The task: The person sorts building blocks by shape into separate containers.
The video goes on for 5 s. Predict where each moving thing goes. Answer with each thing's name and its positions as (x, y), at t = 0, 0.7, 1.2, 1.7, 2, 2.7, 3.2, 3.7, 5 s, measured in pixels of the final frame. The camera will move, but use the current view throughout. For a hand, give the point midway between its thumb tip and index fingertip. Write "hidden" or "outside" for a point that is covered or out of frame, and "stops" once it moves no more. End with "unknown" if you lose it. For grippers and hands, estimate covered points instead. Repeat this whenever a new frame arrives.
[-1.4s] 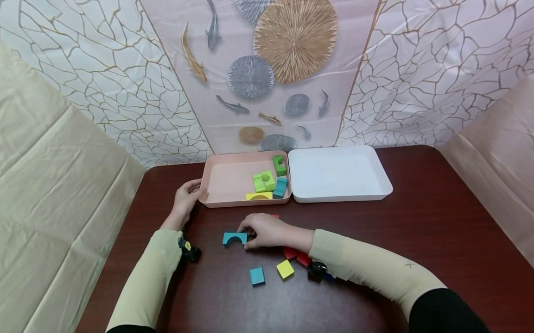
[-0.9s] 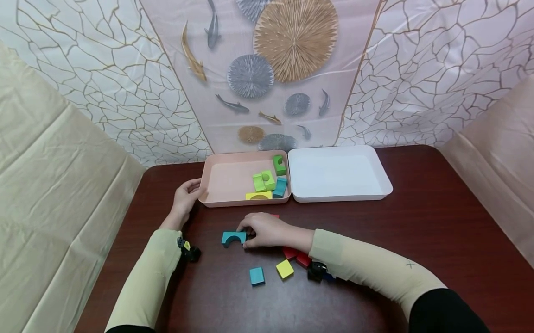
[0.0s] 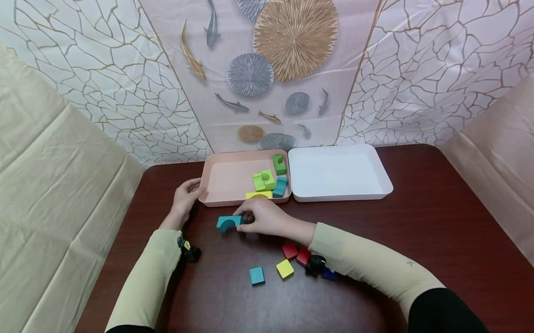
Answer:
teal arch block: (229, 222) (235, 198) (245, 186) (244, 185) (245, 187) (243, 188) stops
right hand: (241, 222) (247, 199) (257, 187) (255, 186) (256, 187) (252, 189) (252, 188) (253, 185) (265, 177)

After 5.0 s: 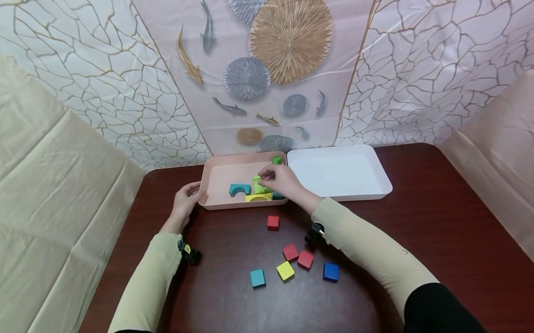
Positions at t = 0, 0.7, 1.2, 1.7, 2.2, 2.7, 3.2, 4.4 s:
right hand: (264, 179) (287, 174) (301, 169) (325, 159) (348, 154) (371, 152) (386, 157) (384, 172)

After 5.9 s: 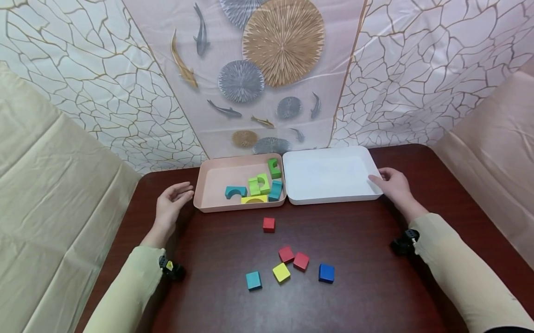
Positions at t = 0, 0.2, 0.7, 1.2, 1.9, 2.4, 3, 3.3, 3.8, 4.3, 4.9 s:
left hand: (198, 187) (203, 188) (217, 194) (229, 202) (244, 211) (250, 213) (257, 213) (261, 215) (266, 215) (270, 218) (272, 221)

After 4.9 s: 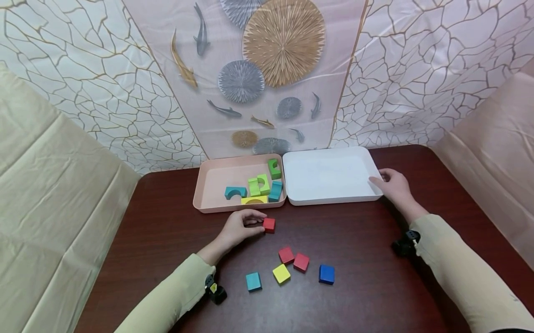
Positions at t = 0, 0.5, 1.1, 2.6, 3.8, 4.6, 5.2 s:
red cube block: (269, 225) (269, 224) (268, 223) (282, 198) (302, 183) (304, 189) (300, 193)
left hand: (272, 222) (271, 221) (270, 219) (283, 193) (304, 180) (307, 186) (306, 186)

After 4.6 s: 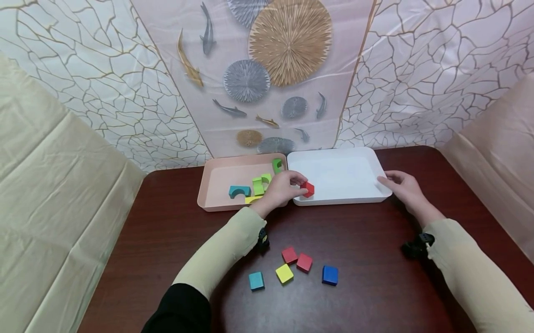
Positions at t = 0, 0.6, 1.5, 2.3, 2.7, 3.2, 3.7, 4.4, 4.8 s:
left hand: (312, 187) (310, 186) (309, 182) (303, 183) (296, 185) (289, 195) (285, 210) (280, 227) (274, 238)

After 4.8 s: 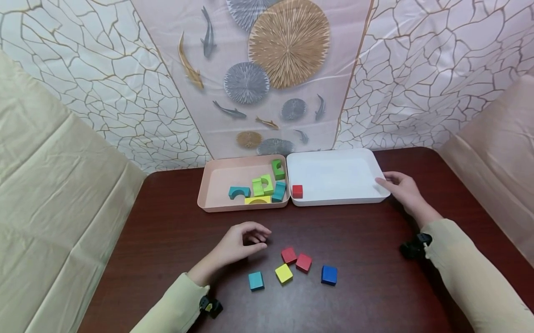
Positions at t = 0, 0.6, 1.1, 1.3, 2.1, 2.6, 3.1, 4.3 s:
teal cube block: (255, 281) (255, 281) (255, 281) (255, 281) (256, 280) (258, 281) (259, 280) (265, 256)
left hand: (274, 238) (266, 258) (264, 275) (263, 275) (265, 277) (266, 278) (267, 277) (272, 252)

